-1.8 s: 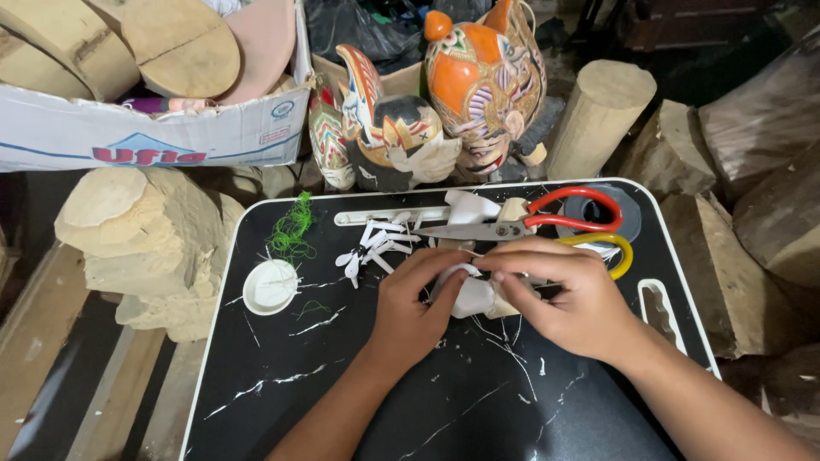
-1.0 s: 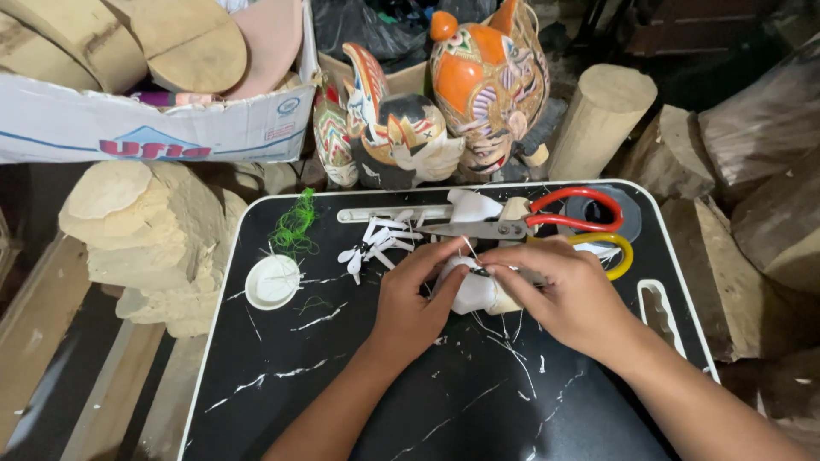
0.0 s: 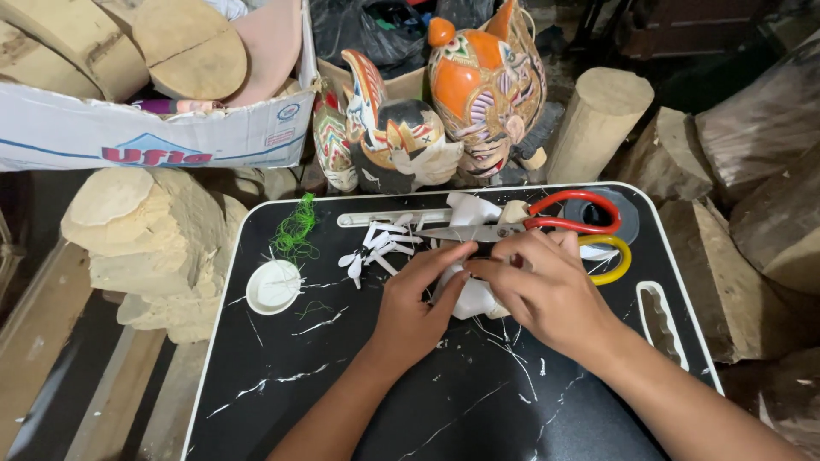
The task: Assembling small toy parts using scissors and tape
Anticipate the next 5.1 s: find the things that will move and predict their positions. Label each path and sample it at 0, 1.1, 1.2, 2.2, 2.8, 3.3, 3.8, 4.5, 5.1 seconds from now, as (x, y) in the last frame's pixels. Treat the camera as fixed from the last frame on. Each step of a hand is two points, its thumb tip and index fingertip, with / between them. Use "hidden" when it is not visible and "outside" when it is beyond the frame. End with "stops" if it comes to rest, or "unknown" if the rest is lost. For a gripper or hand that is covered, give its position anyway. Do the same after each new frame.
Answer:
white string: (464, 262) (482, 257) (483, 260) (496, 260) (487, 263) (464, 258) (460, 258) (460, 258) (472, 265)
left hand: (463, 273)/(468, 234) (463, 276)/(471, 251) (464, 274)/(478, 257) (464, 273)/(478, 260) (461, 273)/(476, 253) (463, 275)/(467, 246) (462, 274)/(465, 253) (462, 273)/(452, 249) (464, 269)/(470, 261)
right hand: (484, 269)/(476, 276) (493, 253)/(491, 248) (496, 255)/(495, 254) (511, 258)/(510, 257) (511, 281)/(501, 277) (472, 276)/(469, 271) (469, 271)/(469, 270) (470, 267)/(472, 270) (479, 273)/(481, 274)

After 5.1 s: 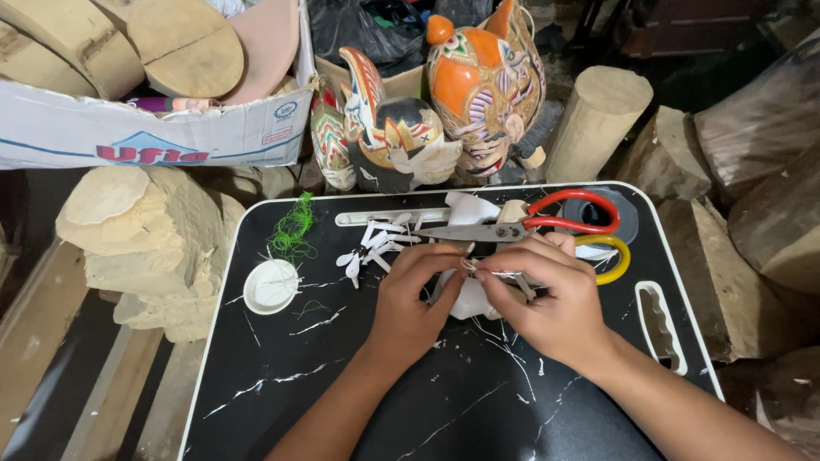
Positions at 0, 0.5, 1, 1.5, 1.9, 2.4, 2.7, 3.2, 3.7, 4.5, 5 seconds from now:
white string: (470, 264) (486, 251) (484, 255) (464, 255) (465, 253) (461, 258) (462, 261) (460, 258) (461, 261) (485, 255) (487, 248)
left hand: (462, 268)/(469, 260) (463, 269)/(472, 265) (461, 271)/(474, 258) (462, 271)/(466, 245) (460, 274)/(469, 248) (458, 265)/(454, 249) (457, 265)/(457, 254) (457, 263)/(457, 254) (457, 268)/(457, 255) (468, 270)/(469, 254) (468, 272)/(467, 252)
right hand: (478, 271)/(480, 272) (501, 245)/(494, 245) (488, 252)/(482, 247) (472, 274)/(468, 271) (465, 269)/(470, 271) (465, 266)/(469, 271) (469, 266)/(469, 269) (474, 267)/(473, 264) (476, 267)/(474, 268) (498, 252)/(493, 248) (515, 238)/(512, 234)

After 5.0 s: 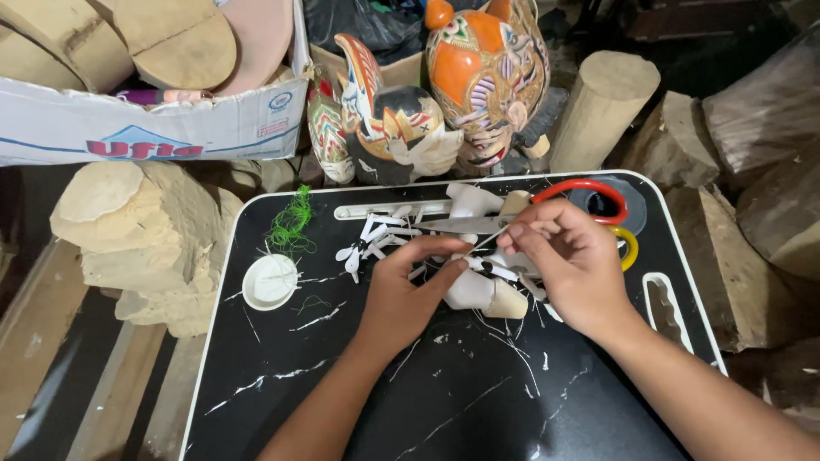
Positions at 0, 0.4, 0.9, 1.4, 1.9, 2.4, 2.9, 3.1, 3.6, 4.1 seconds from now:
white wooden puppet torso: (479, 292) (477, 290) (480, 292) (485, 299) (486, 306) (485, 306) (486, 308) (486, 308) (484, 307) (472, 307)
white string: (487, 239) (488, 236) (490, 241) (491, 244) (484, 250) (483, 250) (477, 252) (481, 250) (481, 250) (461, 258)
left hand: (467, 265)/(466, 244) (467, 265)/(465, 242) (471, 271)/(458, 244) (471, 272)/(466, 258) (471, 281)/(470, 261) (469, 280)/(472, 249) (465, 269)/(456, 243) (466, 269)/(459, 256) (458, 268)/(468, 262) (454, 271)/(460, 253)
right hand: (516, 229)/(512, 225) (515, 226)/(511, 221) (517, 228)/(510, 225) (516, 227)/(509, 226) (509, 225)/(504, 228) (503, 233)/(497, 235) (496, 239)/(492, 240) (496, 241)/(491, 240) (497, 238)/(492, 237) (467, 290)/(460, 284)

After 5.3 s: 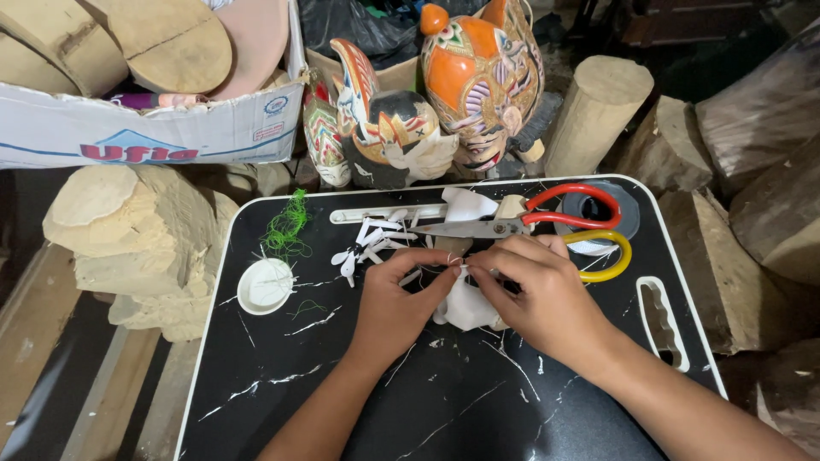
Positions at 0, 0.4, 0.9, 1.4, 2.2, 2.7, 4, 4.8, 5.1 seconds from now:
left hand: (456, 270)/(455, 256) (457, 268)/(451, 253) (454, 268)/(445, 254) (456, 268)/(447, 259) (456, 268)/(445, 260) (457, 268)/(445, 258) (456, 269)/(452, 237) (453, 267)/(459, 258) (455, 267)/(459, 249)
right hand: (473, 269)/(472, 269) (475, 269)/(471, 269) (471, 260)/(491, 244) (469, 267)/(471, 263) (474, 266)/(476, 254) (470, 265)/(466, 245) (472, 267)/(470, 237) stops

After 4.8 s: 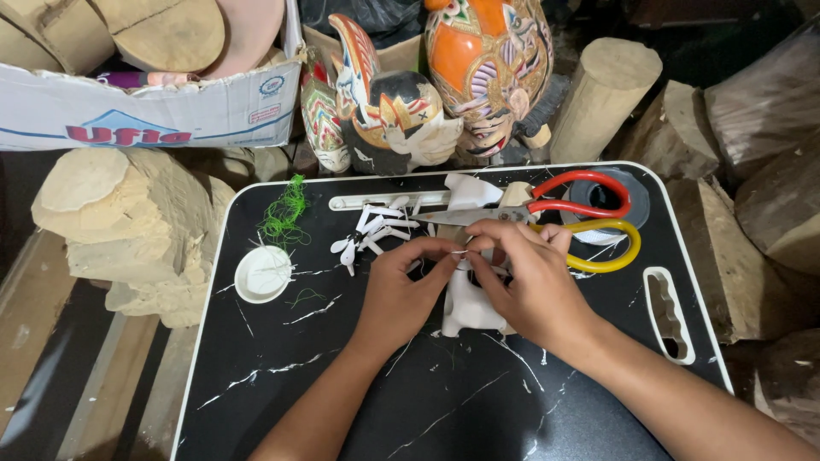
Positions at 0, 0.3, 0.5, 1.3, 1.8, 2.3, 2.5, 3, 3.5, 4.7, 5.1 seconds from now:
white string: (460, 251) (459, 249) (459, 250) (459, 249) (459, 250) (458, 247) (460, 247) (463, 251) (470, 247) (486, 242) (512, 233)
left hand: (453, 258)/(459, 248) (455, 258)/(460, 239) (458, 256)/(459, 230) (459, 259)/(450, 234) (455, 256)/(449, 237) (453, 256)/(446, 238) (454, 254)/(445, 239) (462, 261)/(446, 244) (484, 283)/(471, 244) (471, 278)/(470, 252) (471, 275)/(466, 254)
right hand: (471, 256)/(467, 228) (472, 256)/(468, 227) (473, 255)/(471, 225) (471, 255)/(471, 255) (470, 261)/(468, 258) (473, 257)/(469, 253) (472, 253)/(468, 248) (472, 255)/(473, 254) (477, 257)/(478, 253) (491, 252)/(495, 240) (534, 225)/(551, 198)

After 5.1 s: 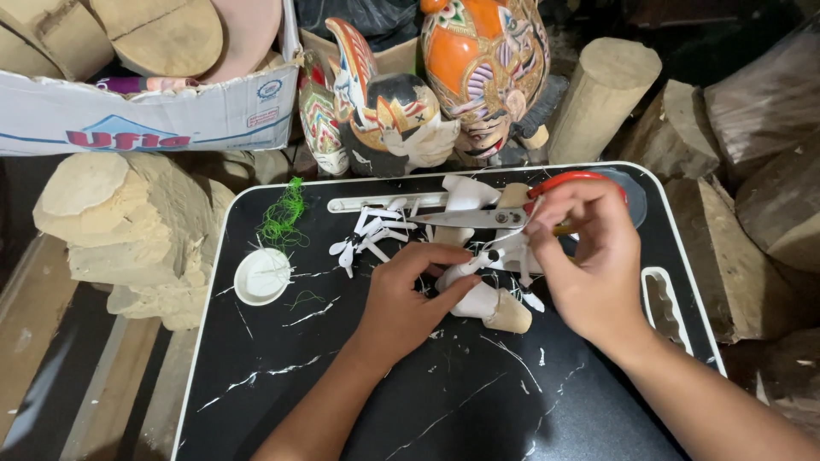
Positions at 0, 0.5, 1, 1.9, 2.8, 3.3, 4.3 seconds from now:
white string: (510, 234) (483, 264) (485, 267) (481, 259) (482, 255) (483, 252) (473, 255)
right hand: (532, 226)/(549, 199) (478, 278)/(471, 263) (482, 282)/(481, 271) (486, 267)/(486, 259) (492, 260)/(493, 253) (497, 253)/(499, 245) (480, 283)/(477, 272)

